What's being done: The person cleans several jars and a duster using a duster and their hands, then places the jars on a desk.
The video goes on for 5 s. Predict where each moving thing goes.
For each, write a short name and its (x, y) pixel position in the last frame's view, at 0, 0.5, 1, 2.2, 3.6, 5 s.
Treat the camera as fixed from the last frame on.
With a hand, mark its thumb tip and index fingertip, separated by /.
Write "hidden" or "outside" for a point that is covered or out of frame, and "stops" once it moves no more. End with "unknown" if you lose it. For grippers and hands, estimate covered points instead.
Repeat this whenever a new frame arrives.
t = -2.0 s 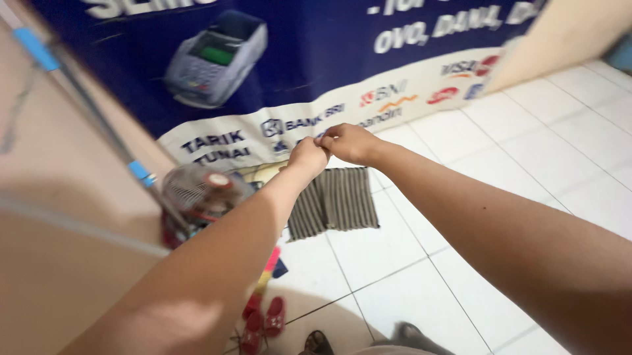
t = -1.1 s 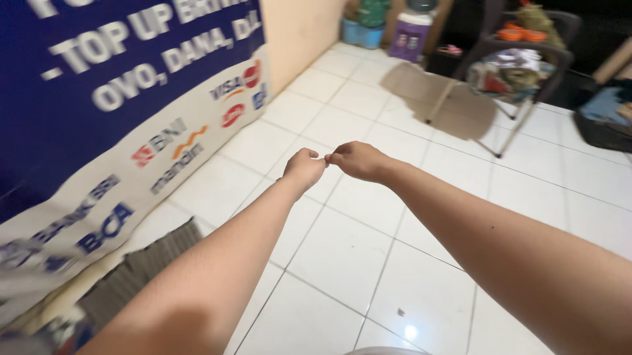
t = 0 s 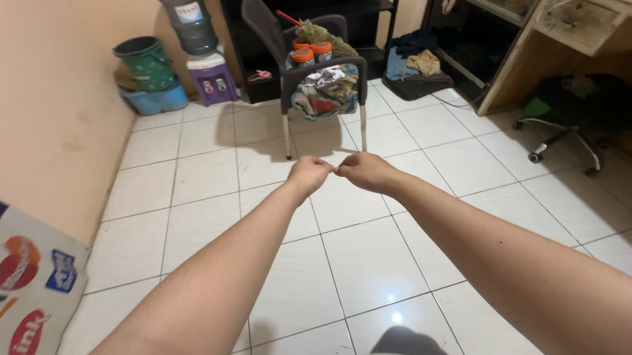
left hand: (333, 167)/(328, 171) (342, 116)/(338, 121) (328, 72)/(326, 77) outside (294, 20)/(297, 23) (297, 41)/(297, 43)
right hand: (335, 170)/(343, 168) (353, 115)/(357, 119) (338, 67)/(342, 72) (301, 44)/(307, 53) (326, 80)/(330, 92) (318, 102)/(317, 113)

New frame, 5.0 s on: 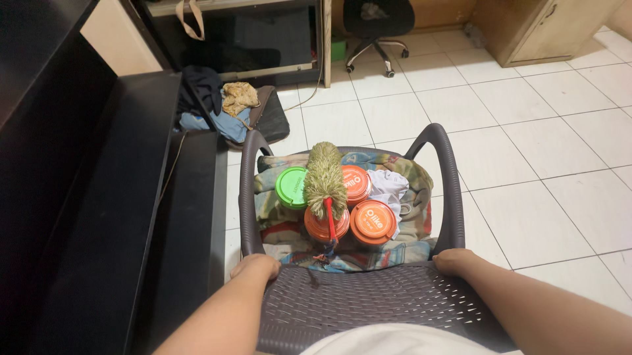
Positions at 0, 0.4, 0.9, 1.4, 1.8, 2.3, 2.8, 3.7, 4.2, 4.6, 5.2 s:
dark plastic armchair: (351, 247) (353, 249) (355, 241) (354, 240) (354, 242) (362, 235) (380, 233) (306, 217) stops
left hand: (271, 268)/(255, 271) (283, 267)/(261, 272) (294, 268)/(275, 276) (298, 266)/(279, 278) (299, 270)/(281, 280) (312, 267)/(299, 276) (337, 253)/(323, 255) (447, 182)/(433, 180) (494, 170)/(479, 171) (475, 134)/(463, 137) (423, 105)/(416, 111)
right hand: (433, 257)/(444, 264) (435, 255)/(445, 261) (437, 238)/(445, 243) (435, 234)/(442, 238) (438, 235)/(445, 238) (460, 234)/(470, 237) (468, 225)/(472, 223) (540, 176)/(539, 177) (567, 163)/(562, 163) (544, 123)/(541, 123) (477, 78)/(476, 82)

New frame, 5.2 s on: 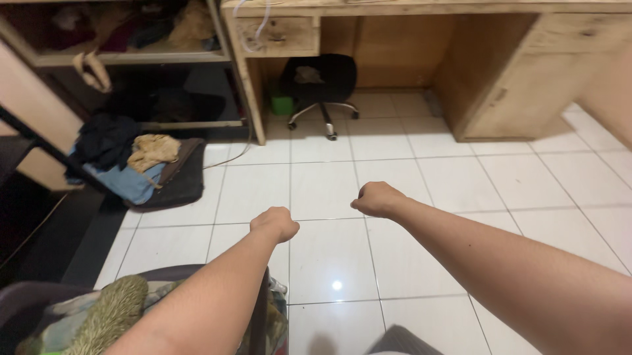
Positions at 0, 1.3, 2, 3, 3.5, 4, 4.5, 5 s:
dark plastic armchair: (128, 320) (128, 320) (128, 320) outside outside outside outside outside
left hand: (287, 228)/(283, 232) (131, 252)/(128, 266) (93, 341)/outside (217, 332)/outside outside outside (253, 343)/(279, 335) (313, 288)/(329, 277)
right hand: (356, 206)/(363, 204) (154, 181)/(159, 179) (38, 257)/(54, 244) outside outside outside outside outside

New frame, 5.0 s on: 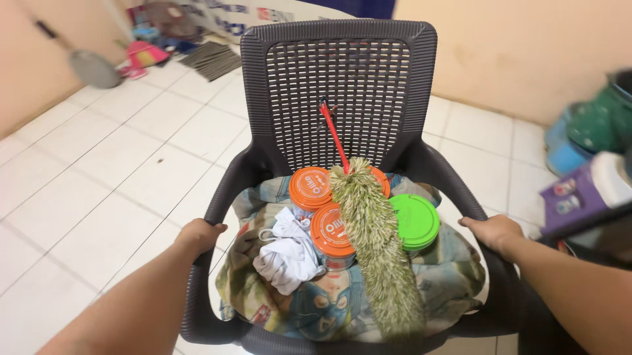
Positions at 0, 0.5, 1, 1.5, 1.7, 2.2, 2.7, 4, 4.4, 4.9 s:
dark plastic armchair: (344, 197) (243, 204) (118, 242) (10, 281) outside outside outside outside outside outside
left hand: (226, 228)/(209, 238) (113, 292)/(97, 314) outside outside outside outside outside outside outside outside
right hand: (461, 222)/(482, 237) (357, 196)/(380, 207) (240, 185)/(267, 184) (156, 199)/(186, 190) (132, 191)/(160, 180) (57, 173)/(90, 161) (25, 178)/(61, 170) (43, 171)/(85, 173) (12, 172)/(58, 173) (20, 173)/(63, 172)

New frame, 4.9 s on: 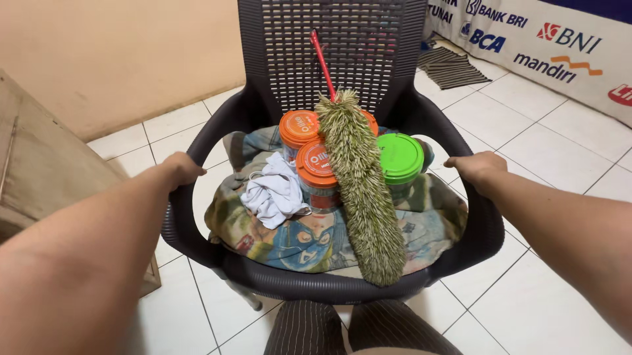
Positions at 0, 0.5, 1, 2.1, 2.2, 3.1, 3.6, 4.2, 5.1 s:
dark plastic armchair: (334, 138) (341, 143) (349, 170) stops
left hand: (207, 172)/(190, 170) (209, 178)/(190, 174) (238, 195)/(221, 183) (374, 164)/(360, 169) (392, 162)/(378, 166) (443, 136)/(428, 144) (424, 96)/(412, 103) (409, 39)/(402, 46) (261, 1)/outside
right hand: (446, 165)/(469, 174) (450, 166)/(476, 179) (418, 180)/(442, 162) (453, 173)/(460, 174) (467, 172)/(473, 172) (527, 127)/(531, 132) (486, 73)/(491, 76) (418, 40)/(419, 44) (286, 14)/(288, 20)

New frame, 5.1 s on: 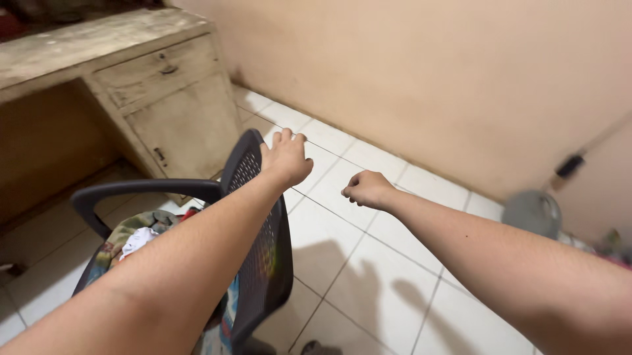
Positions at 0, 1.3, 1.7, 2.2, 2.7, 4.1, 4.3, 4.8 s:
dark plastic armchair: (197, 251) (197, 251) (197, 251) (204, 283) (198, 281) (200, 251) (179, 246) (135, 242)
left hand: (307, 162)/(301, 140) (200, 250)/(192, 260) (218, 341)/outside (208, 345)/outside (235, 349)/outside (210, 334)/outside (184, 331)/outside (111, 329)/outside
right hand: (344, 192)/(349, 197) (227, 191)/(225, 189) (205, 211)/(204, 207) (208, 212)/(204, 207) (222, 223)/(213, 214) (216, 189)/(217, 183) (201, 186)/(203, 181) (185, 185)/(190, 181)

